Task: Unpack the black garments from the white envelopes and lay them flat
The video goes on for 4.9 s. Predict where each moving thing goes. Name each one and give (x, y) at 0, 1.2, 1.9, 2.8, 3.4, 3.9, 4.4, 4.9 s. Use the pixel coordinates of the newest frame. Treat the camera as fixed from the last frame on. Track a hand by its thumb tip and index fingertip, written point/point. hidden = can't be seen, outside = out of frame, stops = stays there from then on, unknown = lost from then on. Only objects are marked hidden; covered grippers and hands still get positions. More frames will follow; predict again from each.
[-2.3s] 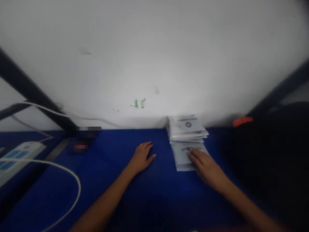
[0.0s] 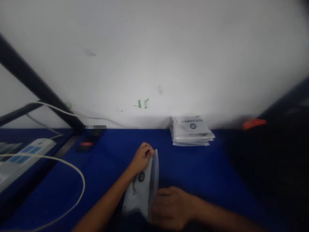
white envelope with logo: (141, 187) (155, 169) (150, 149) (152, 138) stops
black garment: hidden hidden (171, 189) (179, 182) (166, 180) (157, 183) (163, 182) (167, 171)
left hand: (153, 149)/(153, 154) (159, 193)/(158, 165) (140, 165)/(147, 148) (177, 187)/(183, 165) (161, 193)/(163, 172) (119, 185)/(119, 170) (153, 179)/(157, 180) (153, 149)/(153, 149)
right hand: (155, 224)/(154, 224) (161, 176)/(157, 176) (196, 194)/(182, 195) (197, 193)/(182, 172) (189, 188)/(177, 184) (198, 196)/(196, 185) (196, 194)/(190, 179) (194, 157)/(192, 156)

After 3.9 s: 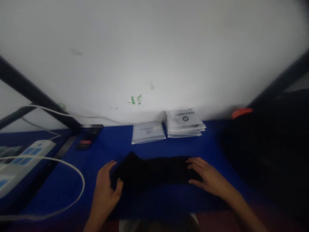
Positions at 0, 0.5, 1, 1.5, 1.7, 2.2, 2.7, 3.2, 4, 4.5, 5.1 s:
white envelope with logo: (184, 118) (184, 118) (184, 118) (184, 118) (184, 118) (184, 118) (181, 119) (181, 118) (158, 182) (159, 187) (153, 184)
black garment: (154, 172) (161, 171) (164, 162) (162, 161) (162, 161) (175, 179) stops
left hand: (119, 176)/(117, 163) (150, 168)/(153, 169) (149, 142)/(149, 142) (143, 157)/(143, 159) (143, 177)/(143, 176) (148, 180)/(152, 161) (149, 185)/(147, 161) (151, 187)/(148, 164) (159, 145)/(156, 152) (160, 151)/(157, 157) (155, 147)/(151, 153)
right hand: (190, 180)/(188, 171) (188, 179)/(183, 166) (187, 147)/(185, 146) (183, 156)/(181, 157) (189, 170)/(189, 169) (188, 128)/(182, 118) (189, 130)/(180, 117) (187, 122)/(183, 122) (160, 165)/(160, 168) (164, 153)/(161, 154) (163, 161)/(158, 160)

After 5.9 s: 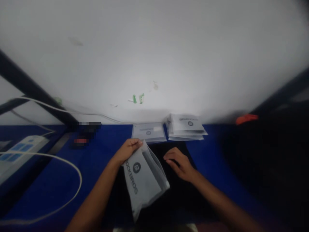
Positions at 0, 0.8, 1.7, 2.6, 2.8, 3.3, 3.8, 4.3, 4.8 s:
white envelope with logo: (143, 178) (154, 196) (149, 135) (152, 133) stops
black garment: hidden hidden (166, 184) (157, 174) (158, 175) (151, 182) (164, 185) (163, 181) (163, 177)
left hand: (145, 143)/(140, 149) (162, 158)/(157, 164) (138, 128)/(140, 125) (139, 171)/(147, 153) (143, 169)/(146, 155) (118, 184)/(123, 172) (144, 177)/(148, 166) (148, 153)/(147, 157) (145, 169)/(142, 163)
right hand: (169, 163)/(165, 161) (157, 188)/(156, 185) (176, 163)/(165, 160) (173, 162)/(163, 160) (175, 161)/(165, 162) (186, 165)/(175, 164) (203, 174)/(187, 170) (190, 163)/(187, 162) (180, 161)/(179, 153)

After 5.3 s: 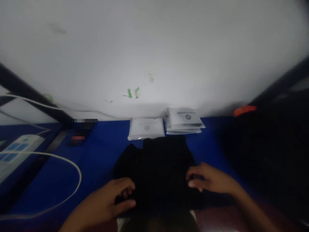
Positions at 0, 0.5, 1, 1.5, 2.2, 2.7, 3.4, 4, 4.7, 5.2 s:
white envelope with logo: (185, 117) (185, 117) (185, 117) (185, 117) (174, 127) (156, 191) (157, 191) (149, 181) (148, 176) (148, 180)
left hand: (131, 203)/(133, 192) (131, 151)/(127, 148) (145, 137)/(149, 131) (144, 135)/(143, 128) (144, 133)/(144, 127) (171, 152)/(168, 159) (166, 149)/(164, 153) (156, 141)/(150, 147) (154, 139)/(149, 147) (158, 145)/(155, 151)
right hand: (189, 183)/(188, 182) (183, 139)/(184, 139) (182, 137)/(182, 134) (190, 130)/(186, 117) (187, 133)/(183, 133) (176, 188)/(169, 187) (169, 152)/(162, 150) (168, 180)/(166, 182) (165, 168)/(158, 167) (155, 172)/(149, 171)

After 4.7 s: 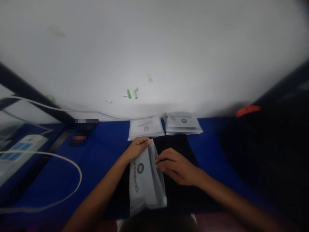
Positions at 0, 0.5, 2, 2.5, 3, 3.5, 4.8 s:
white envelope with logo: (146, 178) (146, 182) (147, 127) (144, 131) stops
black garment: hidden hidden (169, 169) (172, 170) (159, 171) (163, 172) (160, 173)
left hand: (153, 140)/(148, 148) (157, 146)/(154, 152) (142, 119)/(143, 115) (183, 180)/(181, 146) (133, 160)/(146, 159) (151, 172)/(163, 156) (146, 140)/(142, 137)
right hand: (163, 170)/(156, 168) (153, 173)/(148, 172) (186, 160)/(175, 161) (182, 161)/(173, 157) (188, 163)/(173, 158) (188, 164)/(178, 162) (184, 137)/(182, 134)

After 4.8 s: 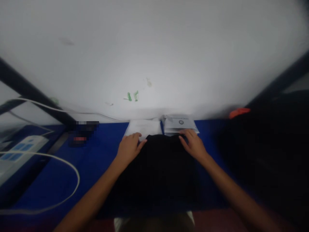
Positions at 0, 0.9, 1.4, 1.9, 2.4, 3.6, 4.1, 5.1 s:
white envelope with logo: (180, 123) (180, 123) (180, 123) (180, 123) (178, 123) (159, 145) (163, 149) (159, 162)
left hand: (145, 140)/(142, 138) (136, 191)/(138, 184) (130, 149)/(129, 148) (138, 143)/(141, 137) (145, 137)/(153, 128) (146, 156)/(161, 150) (151, 164)/(165, 157) (166, 126)/(164, 130)
right hand: (181, 137)/(179, 134) (189, 194)/(186, 185) (182, 140)/(181, 135) (186, 138)/(187, 140) (186, 132)/(180, 121) (180, 141)/(175, 139) (185, 138)/(179, 137) (173, 144)/(165, 143)

